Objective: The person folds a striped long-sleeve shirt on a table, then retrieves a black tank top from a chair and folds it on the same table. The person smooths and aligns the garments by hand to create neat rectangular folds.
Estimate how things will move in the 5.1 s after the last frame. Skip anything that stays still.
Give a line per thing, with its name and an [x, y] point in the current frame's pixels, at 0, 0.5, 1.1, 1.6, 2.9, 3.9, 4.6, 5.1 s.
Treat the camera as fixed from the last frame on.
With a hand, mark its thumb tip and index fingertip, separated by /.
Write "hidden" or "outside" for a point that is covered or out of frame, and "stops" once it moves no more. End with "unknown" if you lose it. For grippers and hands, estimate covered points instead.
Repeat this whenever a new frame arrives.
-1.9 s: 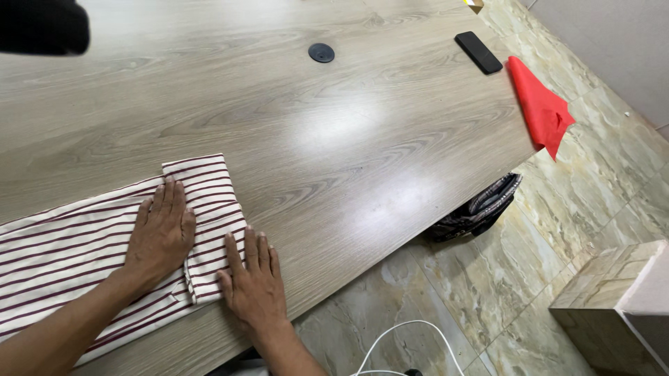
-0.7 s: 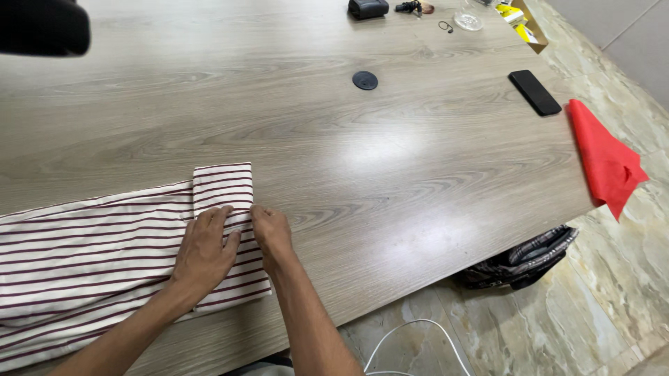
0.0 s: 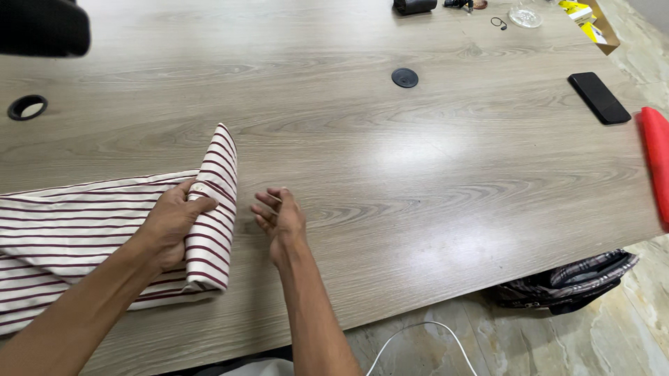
cream shirt with maroon stripes: [125, 235] [118, 235] [31, 229] [20, 244] [26, 244] [26, 244] [26, 244] [54, 248]
left hand: [218, 201]/[216, 184] [118, 190]/[149, 180] outside/[7, 217] outside/[6, 239] [51, 229]/[47, 193] [53, 197]/[51, 174] [32, 267]/[25, 222] outside
right hand: [285, 191]/[268, 193] [250, 195]/[244, 199] [121, 199]/[167, 178] [89, 215]/[133, 186] [120, 215]/[151, 186] [125, 191]/[161, 171] [84, 264]/[104, 222] [156, 209]/[194, 194]

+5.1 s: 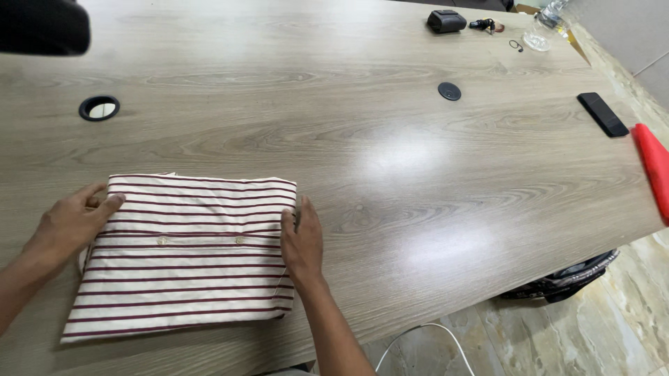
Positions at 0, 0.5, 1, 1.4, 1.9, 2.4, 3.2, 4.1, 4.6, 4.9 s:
cream shirt with maroon stripes: [188, 251] [188, 237] [191, 237] [190, 236] [194, 239] [192, 240] [199, 245] [199, 245] [199, 245] [197, 235]
left hand: [115, 203]/[97, 196] [117, 170]/[118, 167] [141, 163]/[133, 164] [138, 165]/[136, 173] [145, 170]/[144, 173] [146, 169]/[136, 170] [157, 188]/[142, 167] [194, 256]/[189, 217] [193, 281]/[195, 240] [168, 276]/[170, 233]
right hand: [286, 212]/[306, 199] [281, 202]/[301, 191] [284, 190]/[307, 182] [290, 176]/[293, 177] [293, 178]/[294, 180] [292, 180]/[299, 180] [265, 196]/[290, 180] [279, 247]/[305, 222] [237, 276]/[243, 240] [282, 236]/[313, 223]

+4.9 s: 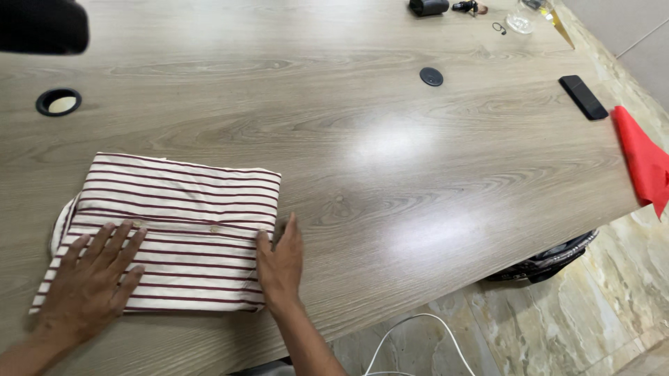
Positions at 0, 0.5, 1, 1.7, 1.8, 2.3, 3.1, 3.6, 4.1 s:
cream shirt with maroon stripes: [167, 235] [144, 201] [86, 165] [120, 216] [131, 208] [198, 216] [205, 240] stops
left hand: [136, 279]/[137, 234] [172, 197]/[152, 173] [91, 138]/[116, 139] [194, 247]/[193, 195] [128, 224]/[162, 176] [147, 225]/[149, 226] [185, 182]/[174, 154] [143, 165]/[135, 163] [141, 177]/[125, 170]
right hand: [261, 233]/[294, 217] [188, 213]/[207, 204] [22, 243]/outside [196, 216]/[210, 197] [208, 209]/[217, 187] [259, 211]/[266, 209] [238, 170]/[260, 150] [272, 155]/[278, 158] [261, 157]/[269, 156]

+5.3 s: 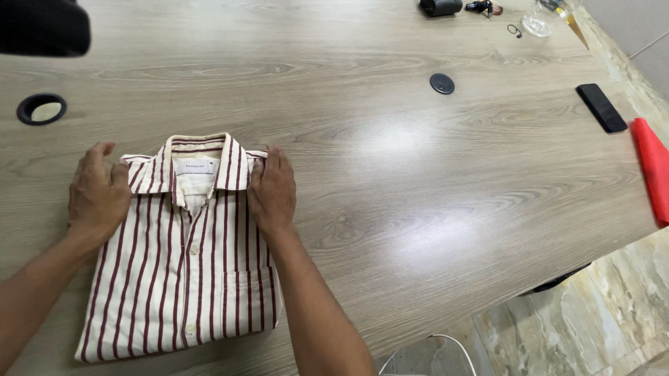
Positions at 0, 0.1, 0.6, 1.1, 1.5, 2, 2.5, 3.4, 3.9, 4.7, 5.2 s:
cream shirt with maroon stripes: [188, 251] [188, 251] [188, 251] [188, 251] [188, 251] [188, 251] [188, 251] [188, 251] [188, 251] [191, 260] [180, 277]
left hand: [127, 162]/[112, 145] [140, 169]/[125, 143] [129, 183]/[112, 160] [190, 268]/[174, 229] [143, 274]/[124, 238] [167, 318]/[153, 271] [174, 243]/[160, 203] [147, 207]/[139, 170] [181, 264]/[167, 220] [130, 254]/[115, 253] [121, 258]/[126, 261]
right hand: [254, 161]/[272, 146] [238, 168]/[258, 149] [247, 181]/[275, 161] [205, 260]/[235, 223] [258, 263]/[287, 235] [228, 310]/[248, 267] [219, 259]/[251, 221] [238, 197]/[266, 166] [207, 268]/[243, 226] [244, 258]/[278, 245] [245, 267]/[253, 257]

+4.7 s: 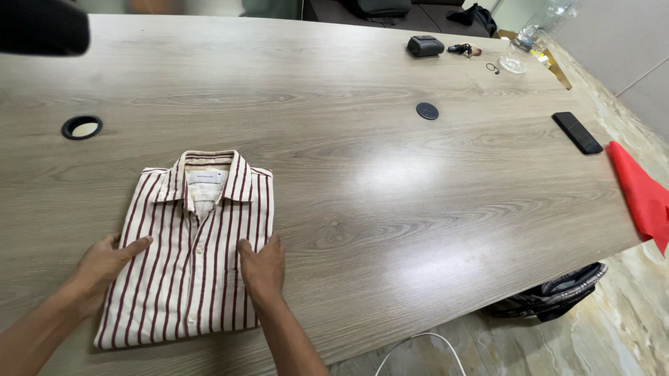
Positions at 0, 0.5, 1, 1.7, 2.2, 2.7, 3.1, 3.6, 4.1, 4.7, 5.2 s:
cream shirt with maroon stripes: [195, 251] [184, 266] [76, 290] outside outside outside outside outside outside outside outside
left hand: [144, 241]/[130, 244] [136, 244]/[139, 252] [1, 298]/[7, 292] outside outside outside outside outside outside outside outside
right hand: [242, 243]/[273, 237] [243, 249]/[250, 246] [146, 250]/[155, 216] outside outside outside outside outside outside outside outside

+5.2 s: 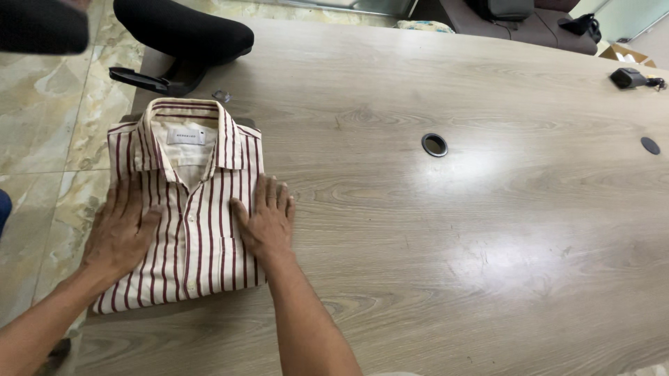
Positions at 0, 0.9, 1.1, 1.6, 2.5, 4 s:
left hand: [156, 208]/[132, 179] [100, 259]/[94, 231] [121, 247]/[127, 224] [376, 283]/[381, 252] outside outside
right hand: [232, 198]/[264, 174] [260, 240]/[269, 221] [288, 239]/[289, 231] [482, 316]/[478, 290] outside outside

